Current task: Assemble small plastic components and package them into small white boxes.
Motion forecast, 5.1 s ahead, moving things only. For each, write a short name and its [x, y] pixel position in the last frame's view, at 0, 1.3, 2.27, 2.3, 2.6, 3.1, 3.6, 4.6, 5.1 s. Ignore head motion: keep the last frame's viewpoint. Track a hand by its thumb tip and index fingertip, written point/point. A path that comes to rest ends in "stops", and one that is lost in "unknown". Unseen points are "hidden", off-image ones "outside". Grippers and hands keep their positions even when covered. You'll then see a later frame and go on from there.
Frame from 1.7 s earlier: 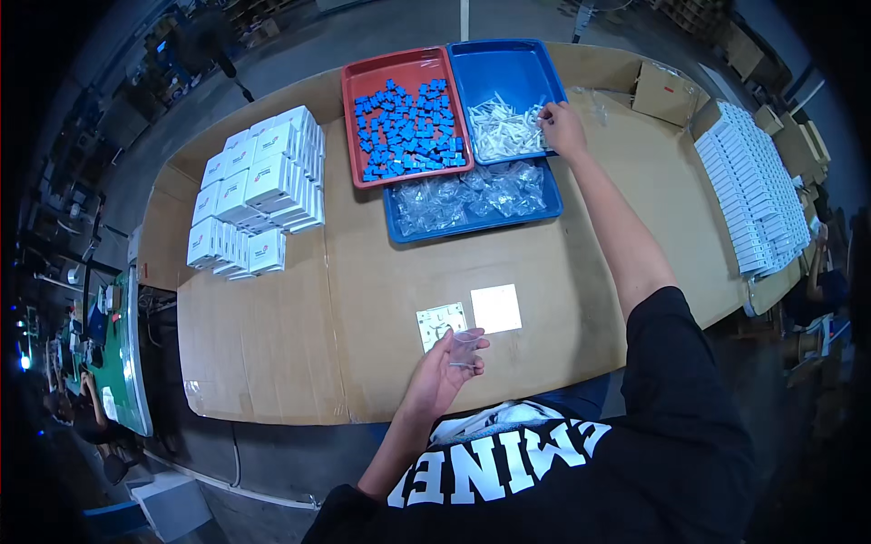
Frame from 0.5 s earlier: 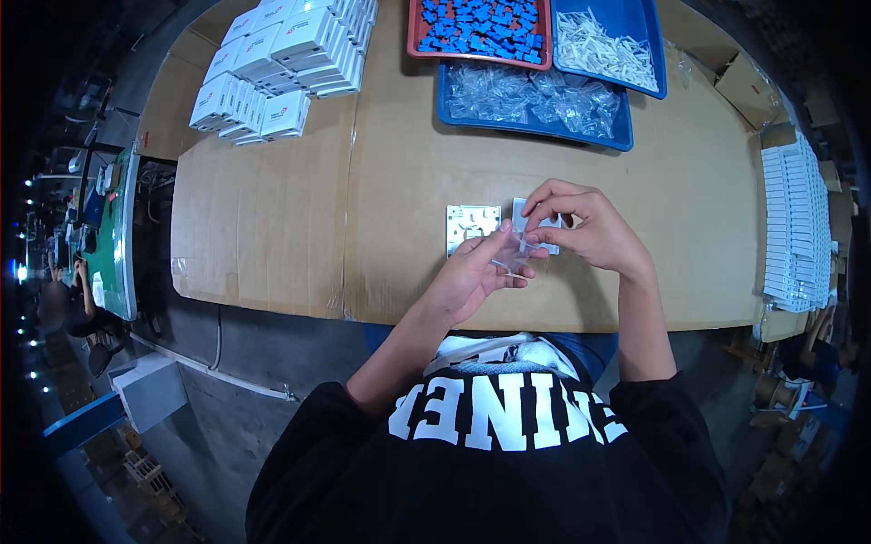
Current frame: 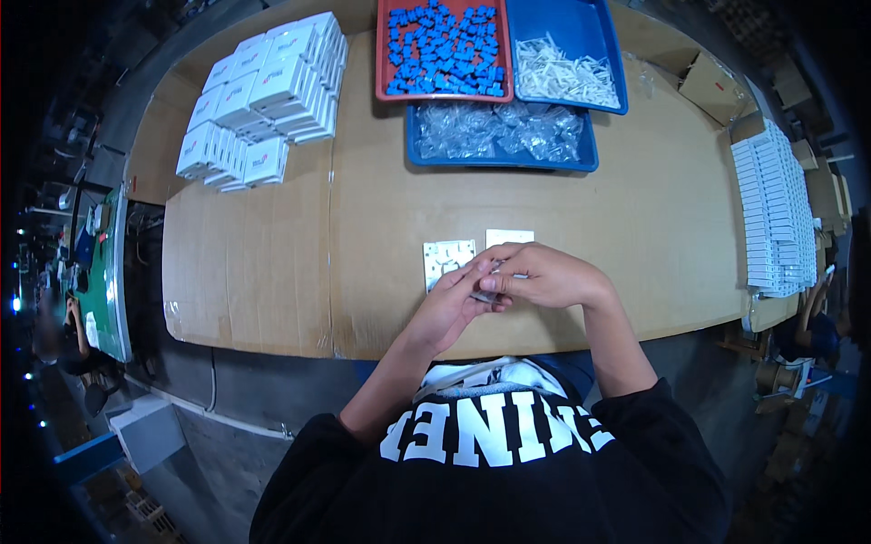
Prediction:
small clear zip bag: [486, 290] [472, 299] [485, 276] [486, 277] [490, 289] [498, 293] [489, 337] [479, 294] [474, 283]
thin white plastic sleeve: hidden hidden [514, 245] [513, 246] [499, 270] [497, 271] hidden hidden hidden
left hand: [479, 261]/[504, 268] [458, 277]/[491, 281] [466, 258]/[498, 259] [470, 258]/[502, 259] [476, 269]/[507, 271] [482, 272]/[509, 274] [492, 310]/[513, 321] [469, 274]/[498, 280] [464, 264]/[492, 267]
right hand: [487, 285]/[481, 286] [538, 57]/[536, 54] [514, 247]/[511, 238] [515, 247]/[512, 238] [514, 270]/[511, 264] [510, 283]/[505, 288] [499, 344]/[502, 344] [566, 79]/[565, 75] [562, 81]/[559, 73]

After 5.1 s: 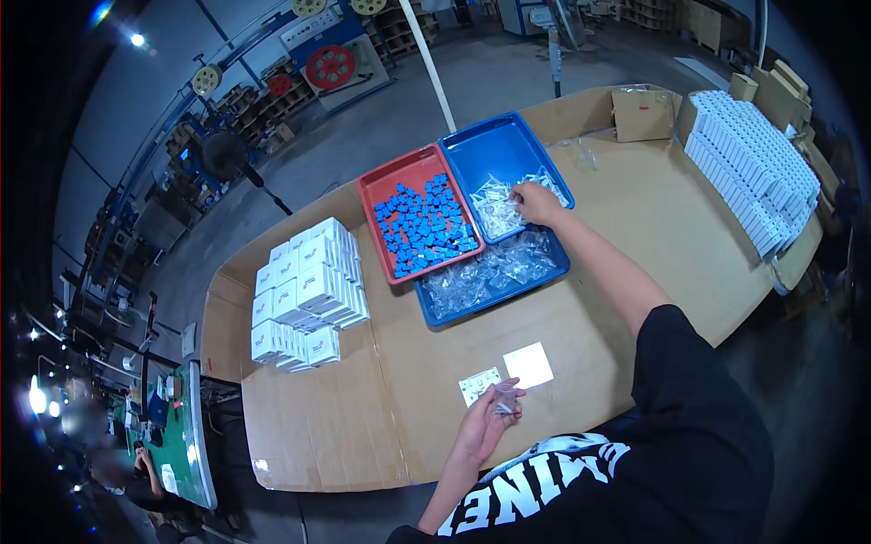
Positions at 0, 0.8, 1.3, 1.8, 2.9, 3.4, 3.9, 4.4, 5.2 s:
small clear zip bag: [504, 398] [492, 416] [494, 387] [512, 383] [477, 395] [438, 379] [407, 375] [459, 376] [460, 388]
thin white plastic sleeve: hidden [518, 177] [518, 345] [506, 373] hidden hidden hidden hidden hidden
thin white plastic sleeve: hidden hidden hidden hidden hidden hidden [539, 259] [468, 350] [453, 383]
left hand: [490, 387]/[515, 381] [471, 409]/[499, 397] [472, 378]/[500, 365] [493, 370]/[520, 366] [477, 390]/[484, 375] [413, 376]/[439, 361] [378, 377]/[405, 351] [438, 367]/[465, 357] [440, 378]/[468, 374]
right hand: [519, 205]/[514, 199] [515, 174]/[514, 170] [518, 349]/[519, 339] [514, 368]/[509, 365] [532, 221]/[531, 218] [532, 207]/[535, 204] [541, 260]/[536, 260] [486, 338]/[476, 334] [466, 379]/[460, 373]

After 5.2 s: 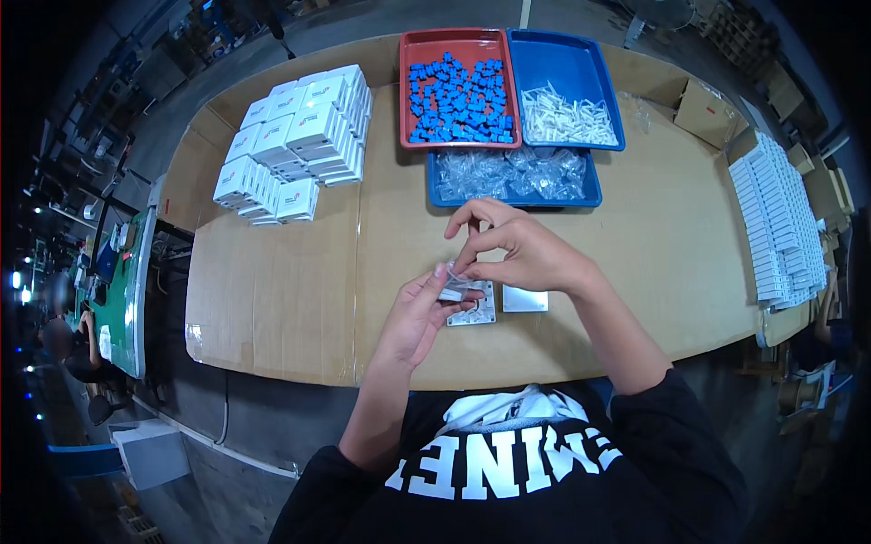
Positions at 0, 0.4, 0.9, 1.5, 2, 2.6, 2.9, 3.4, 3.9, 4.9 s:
small clear zip bag: [456, 286] [471, 296] [478, 292] [480, 302] [476, 298] [482, 298] [481, 295] [488, 296] [506, 293] [503, 359]
left hand: [436, 266]/[468, 271] [456, 282]/[486, 284] [475, 302]/[466, 283] [465, 299]/[470, 293] [460, 293]/[463, 286] [476, 294]/[478, 288] [475, 293]/[476, 287] [472, 286]/[478, 281] [482, 275]/[498, 277] [476, 346]/[494, 342]
right hand: [471, 275]/[466, 266] [489, 299]/[487, 289] [487, 289]/[491, 256] [495, 291]/[492, 282] [495, 282]/[492, 277] [489, 290]/[488, 282] [488, 287]/[485, 280] [493, 283]/[489, 280] [529, 274]/[517, 277] [523, 356]/[517, 353]

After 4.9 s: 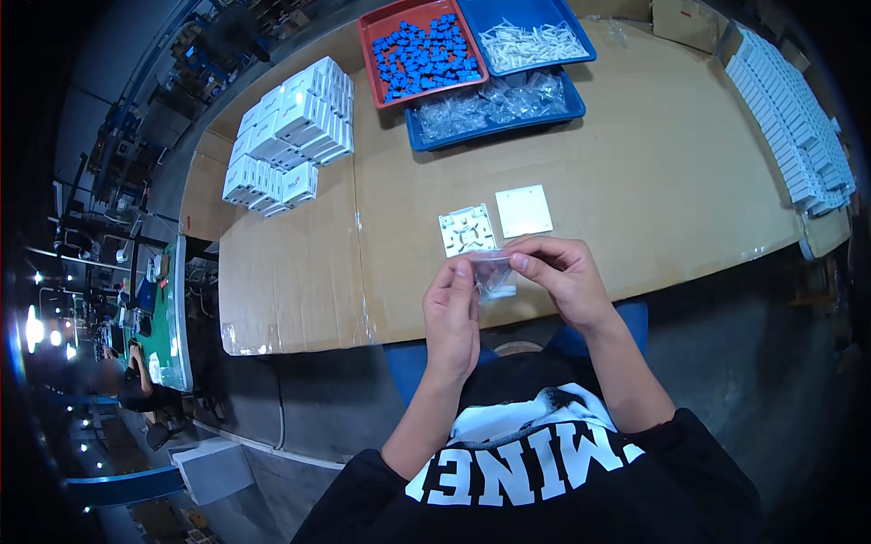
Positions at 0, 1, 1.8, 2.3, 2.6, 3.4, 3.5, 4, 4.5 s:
small clear zip bag: [493, 275] [506, 292] [504, 278] [491, 278] [492, 279] [475, 250] [475, 239] [470, 235] [475, 241]
left hand: [459, 264]/[481, 260] [483, 298]/[481, 288] [485, 297]/[482, 285] [481, 290]/[480, 283] [477, 287]/[478, 282] [466, 258]/[466, 250] [462, 247]/[460, 243] [460, 248]/[459, 238] [467, 260]/[463, 243]
right hand: [514, 267]/[506, 265] [517, 309]/[504, 263] [505, 283]/[499, 271] [496, 278]/[490, 268] [505, 269]/[498, 258] [494, 251]/[489, 246] [486, 238]/[480, 232] [487, 233]/[484, 229] [495, 236]/[493, 238]

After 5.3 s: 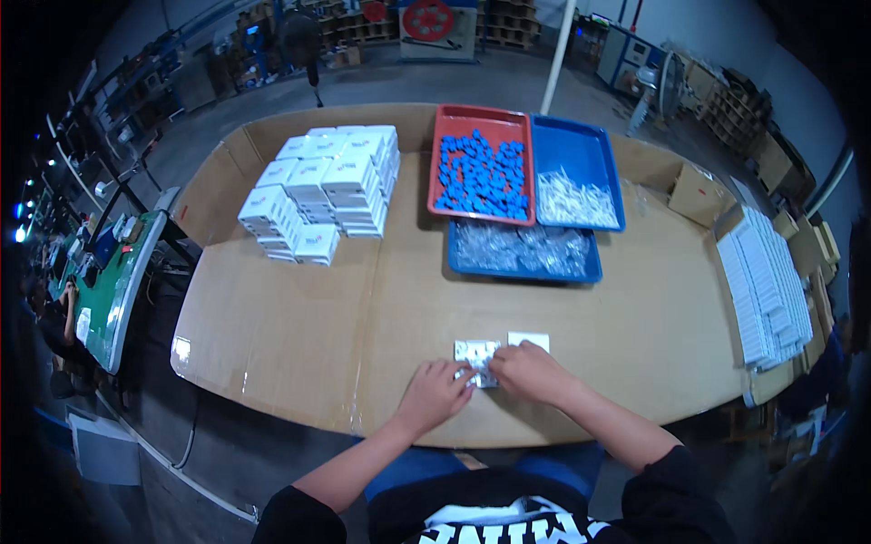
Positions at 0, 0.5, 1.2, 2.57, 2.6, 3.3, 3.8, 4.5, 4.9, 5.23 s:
small clear zip bag: [480, 370] [482, 372] [479, 369] [479, 369] [479, 369] [472, 359] [467, 351] [454, 382] [472, 393] [485, 400]
white plastic box base: [476, 362] [476, 362] [476, 362] [483, 365] [481, 365] [481, 361] [472, 349] [458, 389] [477, 400] [491, 407]
white square box lid: [529, 345] [529, 345] [529, 345] [529, 345] [529, 345] [529, 345] [531, 351] [526, 372] [549, 351] [531, 370]
blue plastic connector: hidden hidden [505, 126] [479, 350] [477, 349] [476, 346] [478, 330] [481, 399] [501, 409] [512, 418]
left hand: [469, 388]/[474, 371] [473, 391]/[475, 372] [473, 390]/[462, 354] [476, 389]/[463, 334] [477, 389]/[463, 334] [476, 389]/[467, 335] [473, 383]/[460, 332] [428, 377]/[465, 352] [442, 374]/[489, 367] [461, 380]/[510, 379]
right hand: [499, 375]/[500, 371] [494, 145]/[494, 143] [508, 137]/[514, 130] [481, 358]/[482, 339] [481, 358]/[481, 341] [474, 369]/[477, 350] [536, 379]/[536, 348] [520, 385]/[530, 360] [553, 366]/[551, 336] [546, 367]/[519, 338]

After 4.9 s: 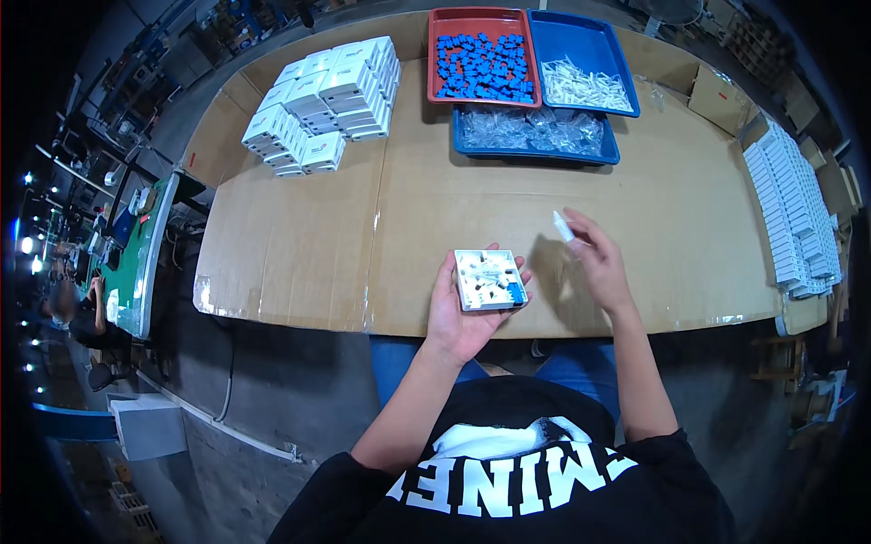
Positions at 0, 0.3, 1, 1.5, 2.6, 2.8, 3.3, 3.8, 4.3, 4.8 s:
white plastic box base: [489, 280] [503, 287] [516, 297] [522, 300] [521, 311] [528, 314] [522, 300] [533, 303] [531, 284] [552, 296]
white square box lid: [565, 228] [543, 241] [519, 282] [523, 285] [528, 302] [535, 306] [522, 310] [531, 316] [524, 295] [553, 313]
blue plastic connector: [516, 292] [529, 303] [541, 315] [544, 315] hidden hidden hidden hidden hidden hidden
left hand: [449, 254]/[501, 247] [469, 259]/[524, 258] [478, 267]/[524, 262] [492, 266]/[532, 264] [489, 250]/[546, 258] [472, 245]/[556, 252] [527, 299]/[534, 268] [534, 318]/[539, 297] [510, 293]/[480, 245] [544, 314]/[544, 285]
right hand: [569, 242]/[567, 214] [558, 234]/[528, 209] [520, 280]/[500, 261] [517, 284]/[504, 268] [520, 355]/[513, 266] [527, 373]/[522, 269] [554, 288]/[557, 239] [554, 306]/[549, 286] [538, 310]/[545, 282] [562, 319]/[564, 283]

